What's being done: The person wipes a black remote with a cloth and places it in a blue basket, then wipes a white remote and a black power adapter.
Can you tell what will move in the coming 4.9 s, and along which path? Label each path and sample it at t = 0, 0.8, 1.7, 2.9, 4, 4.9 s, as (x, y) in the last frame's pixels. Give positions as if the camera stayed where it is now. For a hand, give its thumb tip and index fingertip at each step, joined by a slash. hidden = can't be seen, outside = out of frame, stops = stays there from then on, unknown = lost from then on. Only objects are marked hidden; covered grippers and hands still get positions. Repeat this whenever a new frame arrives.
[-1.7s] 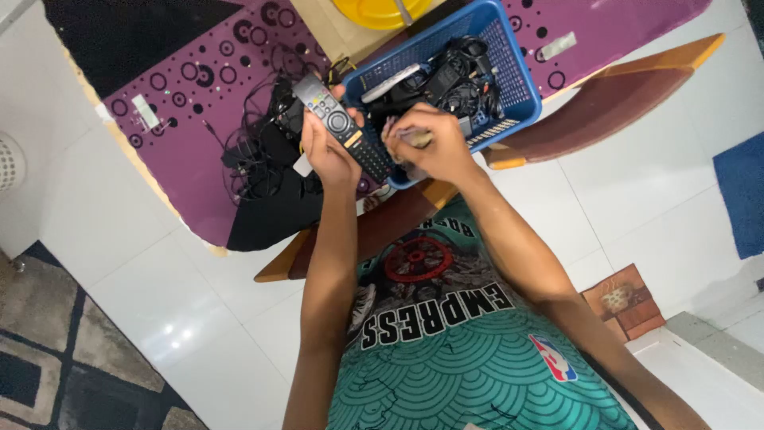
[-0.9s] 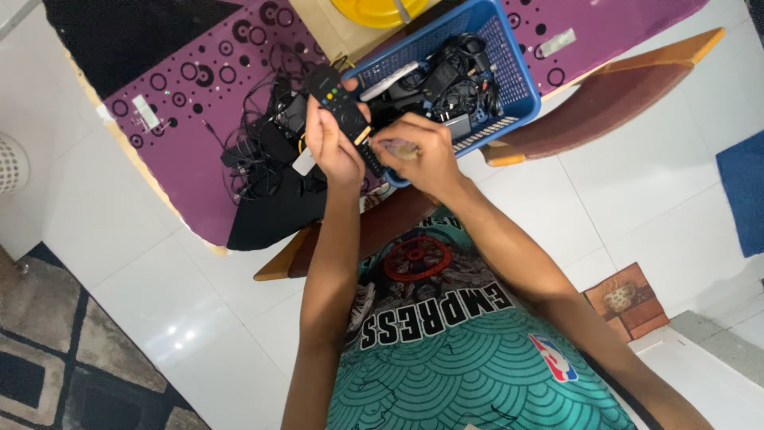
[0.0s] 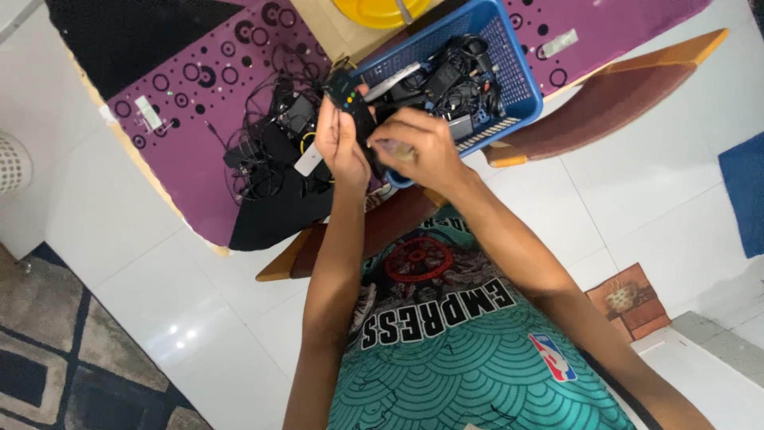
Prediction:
black remote with colored buttons: (356, 119) (357, 120) (381, 147) (373, 141) (345, 146) (343, 164)
pinkish cleaning cloth: (395, 150) (393, 156) (402, 118) (404, 120) (373, 155) (339, 149)
left hand: (346, 112)/(338, 78) (343, 112)/(341, 81) (377, 130)/(383, 109) (386, 145)/(377, 122) (326, 134)/(338, 122) (313, 162)/(312, 137)
right hand: (378, 146)/(374, 137) (374, 153)/(371, 142) (380, 105)/(377, 100) (380, 120)/(380, 114) (356, 158)/(355, 144) (324, 153)/(322, 145)

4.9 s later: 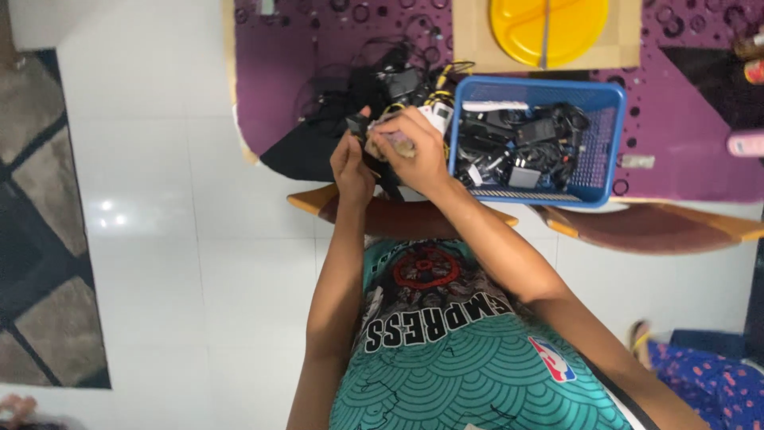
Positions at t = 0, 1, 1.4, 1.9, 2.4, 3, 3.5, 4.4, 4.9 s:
black remote with colored buttons: (376, 155) (382, 168) (389, 172) (395, 168) (392, 158) (378, 149) (383, 134) (373, 124) (369, 116)
pinkish cleaning cloth: (392, 141) (387, 141) (391, 140) (397, 138) (397, 136) (409, 149) (415, 145) (414, 149) (418, 155)
left hand: (353, 138)/(362, 116) (357, 152)/(354, 128) (361, 153)/(348, 131) (372, 146)/(348, 125) (363, 136)/(338, 119) (358, 135)/(361, 131) (362, 123)/(355, 108) (352, 115)/(342, 97) (352, 102)/(334, 88)
right hand: (376, 137)/(380, 129) (372, 140)/(373, 130) (377, 140)/(375, 131) (383, 142)/(381, 132) (382, 139)/(380, 130) (393, 153)/(395, 144) (400, 146)/(402, 136) (400, 152)/(398, 140) (401, 157)/(404, 143)

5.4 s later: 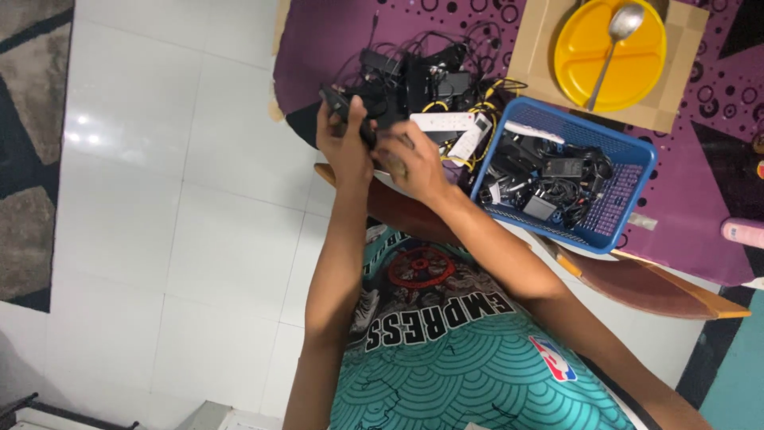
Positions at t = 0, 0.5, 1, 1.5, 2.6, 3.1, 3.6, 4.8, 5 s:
black remote with colored buttons: (358, 123) (355, 126) (381, 163) (391, 157) (374, 151) stops
pinkish cleaning cloth: (392, 162) (410, 176) (415, 149) (494, 196) (565, 261) (553, 263) (549, 264) (500, 220) (488, 217)
small flat black device: hidden hidden hidden hidden hidden hidden hidden (502, 175) (485, 178)
long black rectangular device: hidden hidden hidden (512, 190) (512, 190) (512, 190) (512, 203) (490, 170) (476, 170)
left hand: (358, 103)/(339, 92) (336, 103)/(325, 91) (383, 125)/(393, 114) (435, 148)/(439, 113) (531, 207)/(548, 202) (502, 241)/(518, 223) (494, 215)/(511, 193) (489, 183)/(483, 169) (478, 178)/(471, 165)
right hand: (378, 155)/(381, 143) (397, 170)/(401, 162) (409, 145)/(412, 136) (516, 181)/(522, 183) (575, 248)/(585, 247) (556, 252)/(567, 246) (554, 253)/(562, 245) (487, 204)/(506, 197) (480, 197)/(493, 191)

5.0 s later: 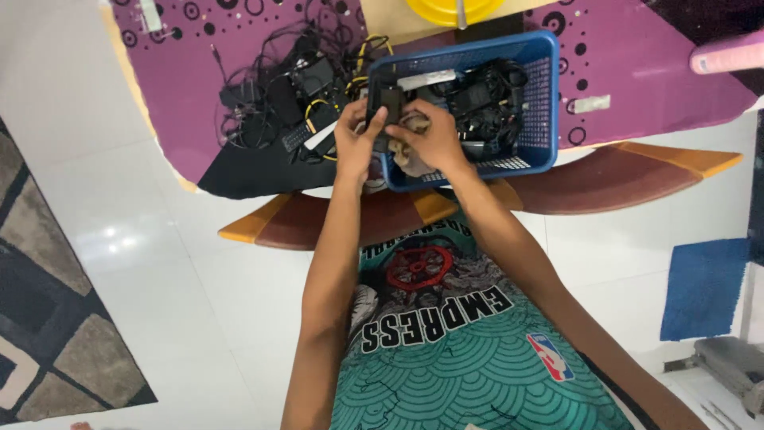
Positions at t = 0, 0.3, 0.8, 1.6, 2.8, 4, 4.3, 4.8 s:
pinkish cleaning cloth: (409, 146) (416, 156) (453, 156) (469, 125) (391, 138) (361, 137) (367, 144) (384, 144)
small flat black device: (389, 107) (403, 113) (471, 106) (444, 100) (363, 132) (324, 94) (331, 93) (351, 94)
long black rectangular device: (375, 105) (372, 108) (417, 116) hidden (405, 99) stops
left hand: (384, 112)/(375, 102) (353, 104)/(364, 102) (412, 135)/(408, 111) (424, 115)/(422, 88) (360, 142)/(362, 110) (315, 103)/(323, 76) (318, 97)/(329, 73) (337, 92)/(348, 71)
right hand: (388, 130)/(401, 117) (413, 115)/(409, 116) (475, 118)/(460, 121) (452, 108)/(465, 102) (378, 138)/(378, 121) (354, 143)/(347, 123) (356, 145)/(352, 128) (372, 135)/(374, 122)

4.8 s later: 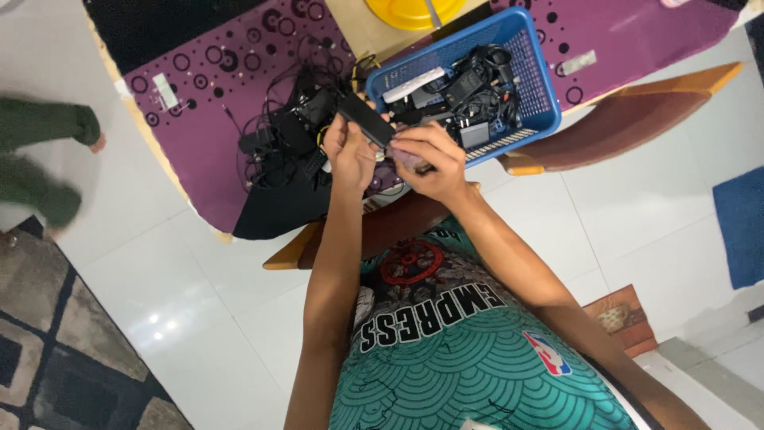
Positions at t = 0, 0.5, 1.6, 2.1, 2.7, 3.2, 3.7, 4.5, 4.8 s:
pinkish cleaning cloth: (409, 159) (408, 154) (405, 151) (404, 140) (405, 127) (408, 128) (413, 117) (377, 132) (400, 96)
left hand: (354, 122)/(359, 100) (361, 124)/(363, 100) (357, 125)/(361, 103) (360, 120)/(363, 100) (352, 124)/(351, 104) (358, 127)/(355, 107) (357, 131)/(355, 110) (368, 140)/(367, 125) (361, 134)/(366, 117)
right hand: (396, 154)/(397, 141) (394, 148)/(401, 135) (387, 145)/(399, 139) (386, 141)/(399, 131) (388, 130)/(400, 116) (392, 130)/(402, 118) (402, 119)/(407, 104) (365, 139)/(369, 128) (391, 94)/(401, 78)

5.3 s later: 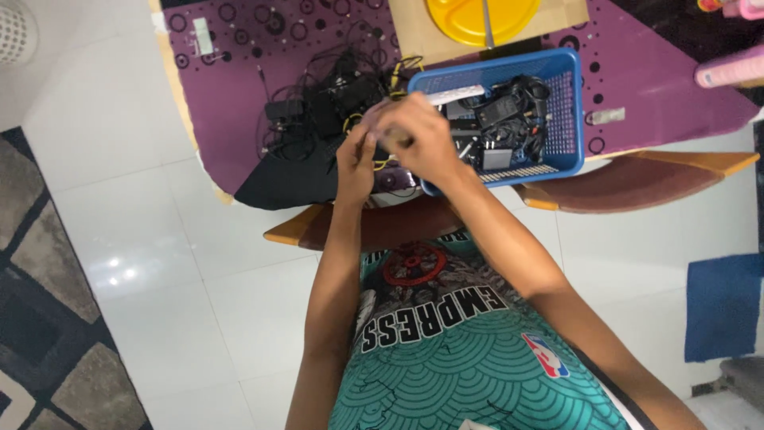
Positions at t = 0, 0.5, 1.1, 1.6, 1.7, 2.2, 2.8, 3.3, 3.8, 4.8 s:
pinkish cleaning cloth: (387, 128) (386, 134) (395, 183) (433, 144) (427, 146) (400, 132) (390, 161) (398, 151) (451, 140) (518, 145)
small flat black device: (379, 146) (377, 152) (354, 137) (362, 141) (363, 141) (378, 141) (371, 127) (367, 128) (347, 143) (349, 124)
left hand: (372, 136)/(378, 121) (365, 127)/(368, 104) (339, 121)/(351, 97) (337, 128)/(368, 100) (337, 130)/(366, 102) (368, 130)/(384, 104) (356, 126)/(364, 95) (351, 121)/(359, 92) (349, 134)/(343, 121) (354, 133)/(339, 107)
right hand: (384, 136)/(386, 131) (377, 141)/(381, 122) (398, 186)/(385, 170) (441, 122)/(427, 118) (435, 125)/(416, 117) (389, 134)/(393, 124) (382, 161)/(382, 151) (393, 157)/(394, 145) (451, 121)/(458, 120) (535, 125)/(534, 126)

